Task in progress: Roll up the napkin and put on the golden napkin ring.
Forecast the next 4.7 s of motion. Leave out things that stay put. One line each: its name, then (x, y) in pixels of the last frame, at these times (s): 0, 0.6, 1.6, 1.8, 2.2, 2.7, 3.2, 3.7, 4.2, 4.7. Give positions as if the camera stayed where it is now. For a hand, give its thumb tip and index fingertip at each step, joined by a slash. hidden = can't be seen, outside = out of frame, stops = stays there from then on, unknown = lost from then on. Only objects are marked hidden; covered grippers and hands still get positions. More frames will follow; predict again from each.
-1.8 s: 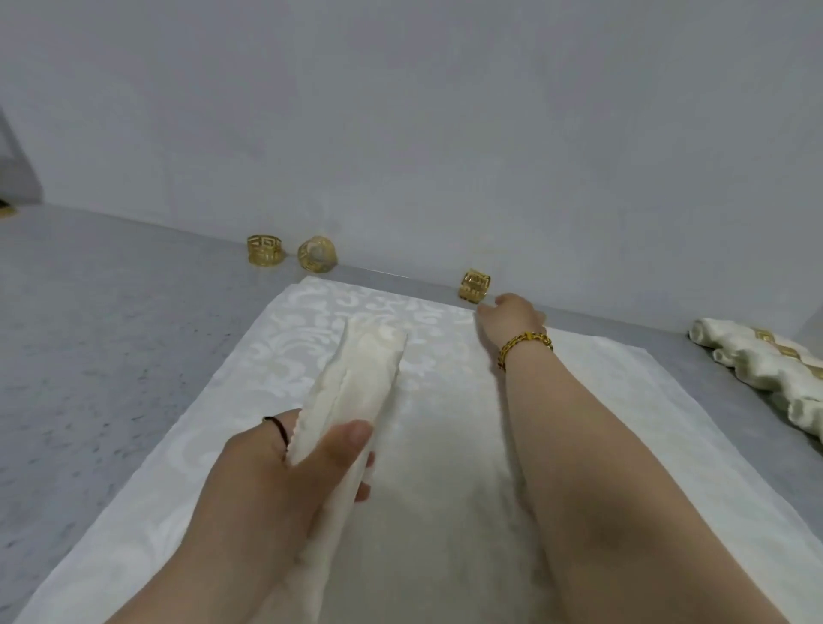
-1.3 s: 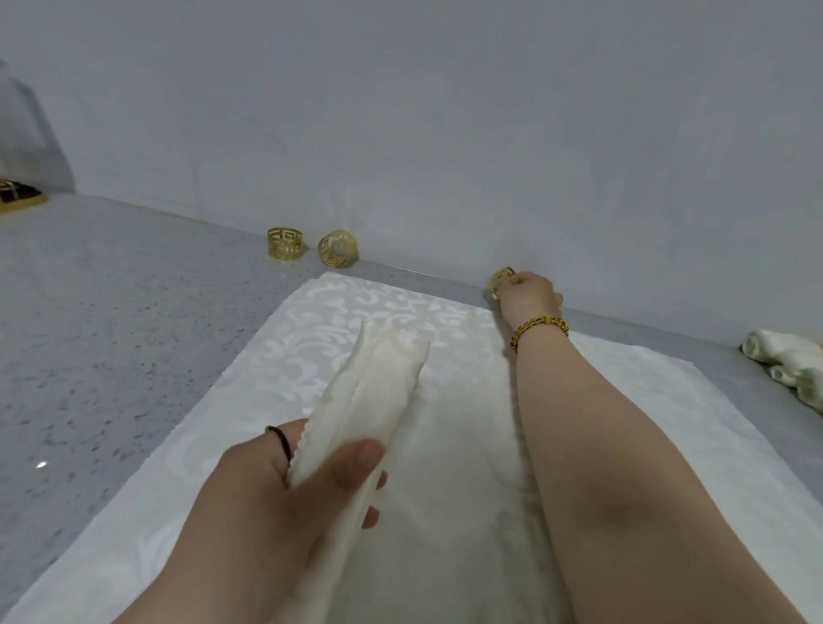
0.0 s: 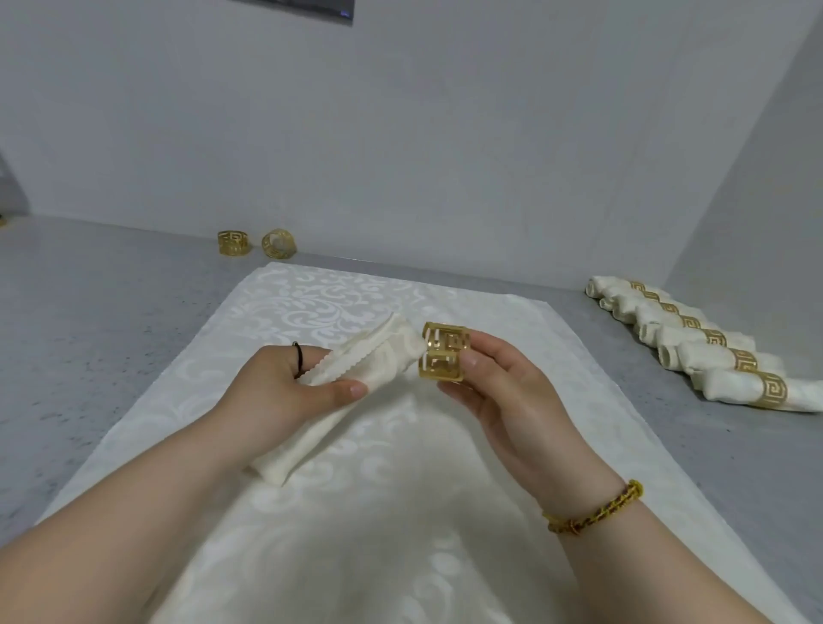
rolled white napkin: (339, 394) (349, 426) (357, 415) (363, 408) (374, 422) (389, 410) (405, 412) (626, 397) (818, 419) (820, 415)
golden napkin ring: (444, 352) (413, 389) (365, 411) (354, 408) (374, 422) (388, 408) (405, 413) (623, 396) (820, 420) (822, 417)
left hand: (369, 379)/(362, 385) (387, 423)/(381, 429) (392, 419)/(398, 376) (377, 411)/(386, 369) (411, 467)/(402, 343) (351, 373)/(355, 370) (389, 435)/(378, 395) (548, 393)/(529, 360) (757, 413)/(723, 382) (763, 411)/(724, 383)
right hand: (448, 353)/(443, 332) (425, 393)/(420, 356) (404, 401)/(392, 401) (424, 393)/(404, 393) (424, 396)/(417, 396) (434, 386)/(435, 383) (447, 379)/(445, 380) (639, 379)/(630, 377) outside (782, 428)/(775, 408)

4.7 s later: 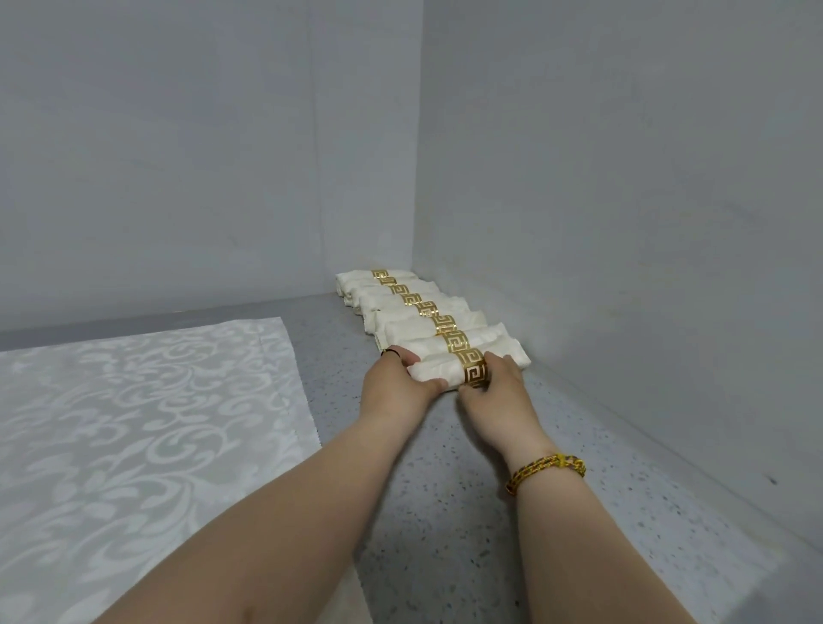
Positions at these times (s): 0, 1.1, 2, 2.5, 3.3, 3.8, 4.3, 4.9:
white patterned napkin: (109, 450) (109, 450) (109, 450) (109, 450) outside outside outside outside
left hand: (443, 374)/(415, 355) (438, 374)/(412, 352) (265, 518)/(273, 462) unknown
right hand: (463, 385)/(465, 364) (463, 389)/(469, 335) (447, 365)/(441, 328) outside outside outside outside outside

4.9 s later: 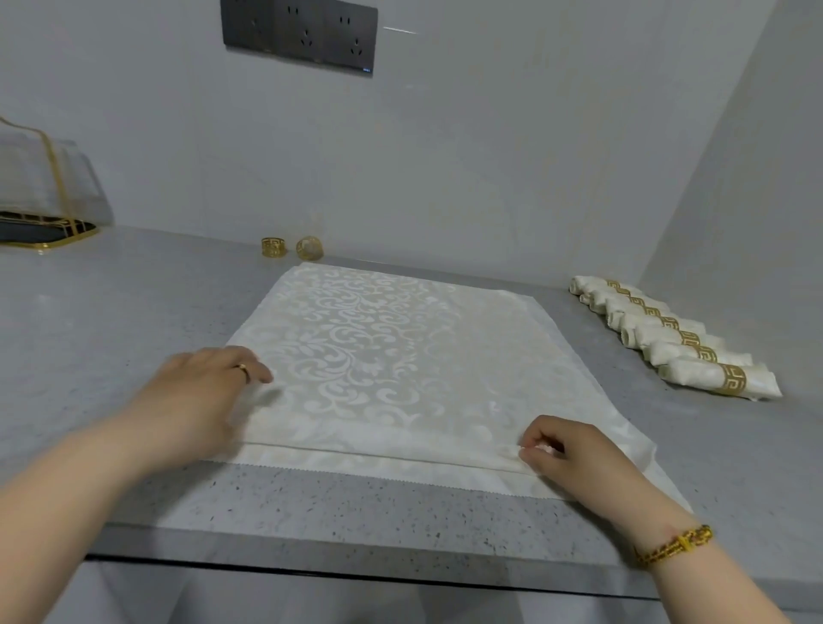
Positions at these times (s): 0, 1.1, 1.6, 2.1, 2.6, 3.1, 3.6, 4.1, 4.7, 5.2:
white patterned napkin: (411, 358) (402, 370) (403, 374) (404, 377) (407, 372) (413, 375) (404, 407) (404, 400) (403, 400) (405, 392)
left hand: (245, 398)/(293, 359) (368, 395)/(359, 433) (348, 411)/(341, 401) (311, 436)/(314, 438) (325, 381)/(321, 393) (310, 362)/(323, 356) (301, 450)/(309, 468) (309, 406)/(314, 399) (309, 431)/(309, 425) (294, 397)/(288, 416)
right hand: (515, 447)/(521, 456) (549, 445)/(537, 453) (533, 431)/(534, 438) (543, 463)/(538, 468) (529, 405)/(519, 413) (555, 394)/(551, 406) (560, 470)/(538, 469) (546, 429)/(536, 441) (548, 453)/(536, 453) (551, 423)/(538, 429)

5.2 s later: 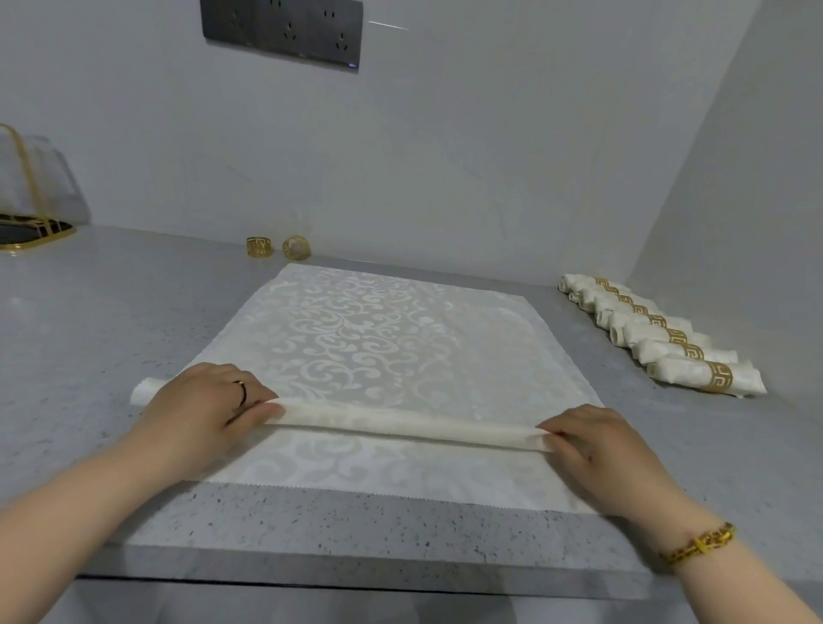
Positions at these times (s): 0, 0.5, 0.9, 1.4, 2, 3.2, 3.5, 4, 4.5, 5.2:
white patterned napkin: (396, 392) (395, 406) (399, 400) (394, 395) (395, 381) (392, 370) (393, 382) (386, 416) (387, 410) (388, 393)
left hand: (278, 404)/(273, 424) (285, 418)/(280, 421) (272, 405)/(269, 409) (299, 408)/(295, 410) (311, 376)/(310, 360) (306, 375)/(301, 389) (285, 380)/(276, 401) (276, 396)/(296, 382) (287, 412)/(279, 415) (290, 406)/(305, 390)
right hand: (541, 426)/(529, 431) (532, 427)/(525, 431) (559, 439)/(564, 441) (492, 427)/(488, 430) (495, 397)/(485, 388) (481, 390)/(471, 383) (505, 420)/(497, 431) (499, 408)/(481, 404) (492, 434)/(490, 419) (491, 419)/(489, 415)

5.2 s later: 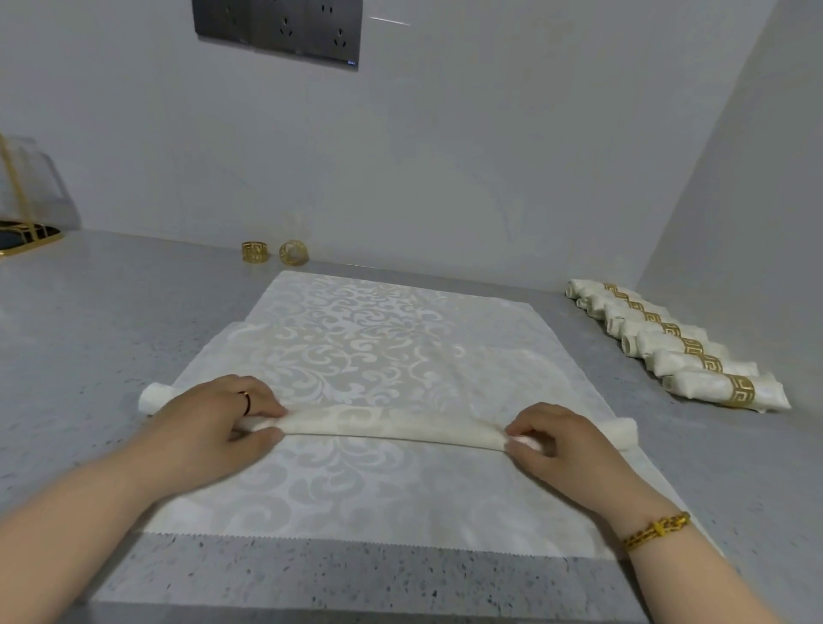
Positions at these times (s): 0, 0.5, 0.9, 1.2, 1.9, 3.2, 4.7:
white patterned napkin: (390, 416) (388, 397) (386, 396) (386, 393) (387, 393) (389, 457) (389, 408)
left hand: (282, 434)/(300, 413) (292, 374)/(307, 365) (301, 414)/(310, 389) (296, 362)/(302, 366) (282, 377)/(308, 369) (284, 441)/(284, 459) (312, 385)/(287, 386)
right hand: (501, 442)/(499, 437) (492, 392)/(487, 390) (494, 423)/(490, 411) (511, 386)/(496, 385) (502, 396)/(498, 404) (531, 488)/(518, 478) (500, 392)/(490, 398)

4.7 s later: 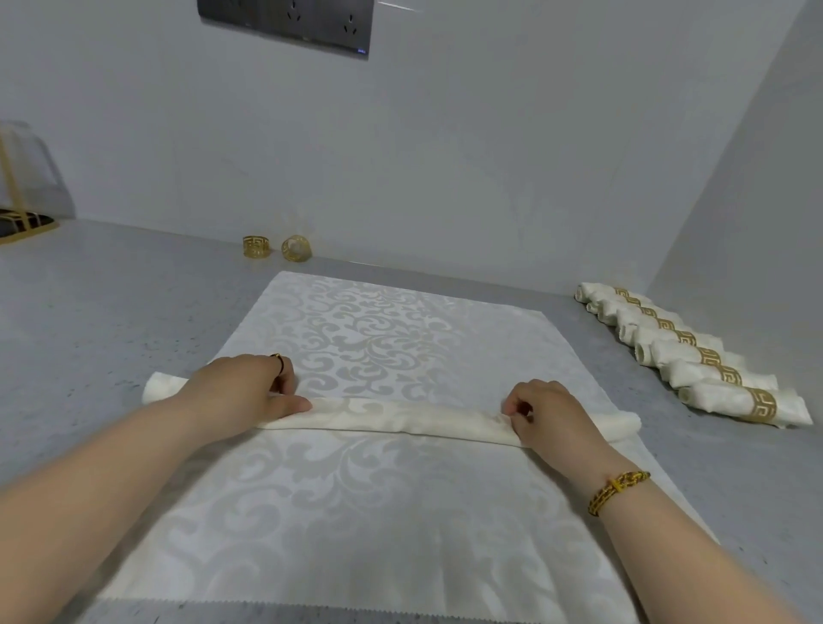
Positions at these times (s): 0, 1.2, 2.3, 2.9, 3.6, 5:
white patterned napkin: (396, 417) (404, 417) (423, 416) (474, 417) (489, 419) (489, 421)
left hand: (315, 391)/(289, 391) (221, 398)/(198, 391) (359, 340)/(357, 353) (436, 399)/(432, 378) (473, 414)/(454, 381) (484, 437)/(479, 388)
right hand: (513, 403)/(503, 409) (309, 419)/(285, 390) (416, 424)/(386, 401) (490, 381)/(477, 371) (491, 375)/(488, 393) (637, 394)/(655, 389)

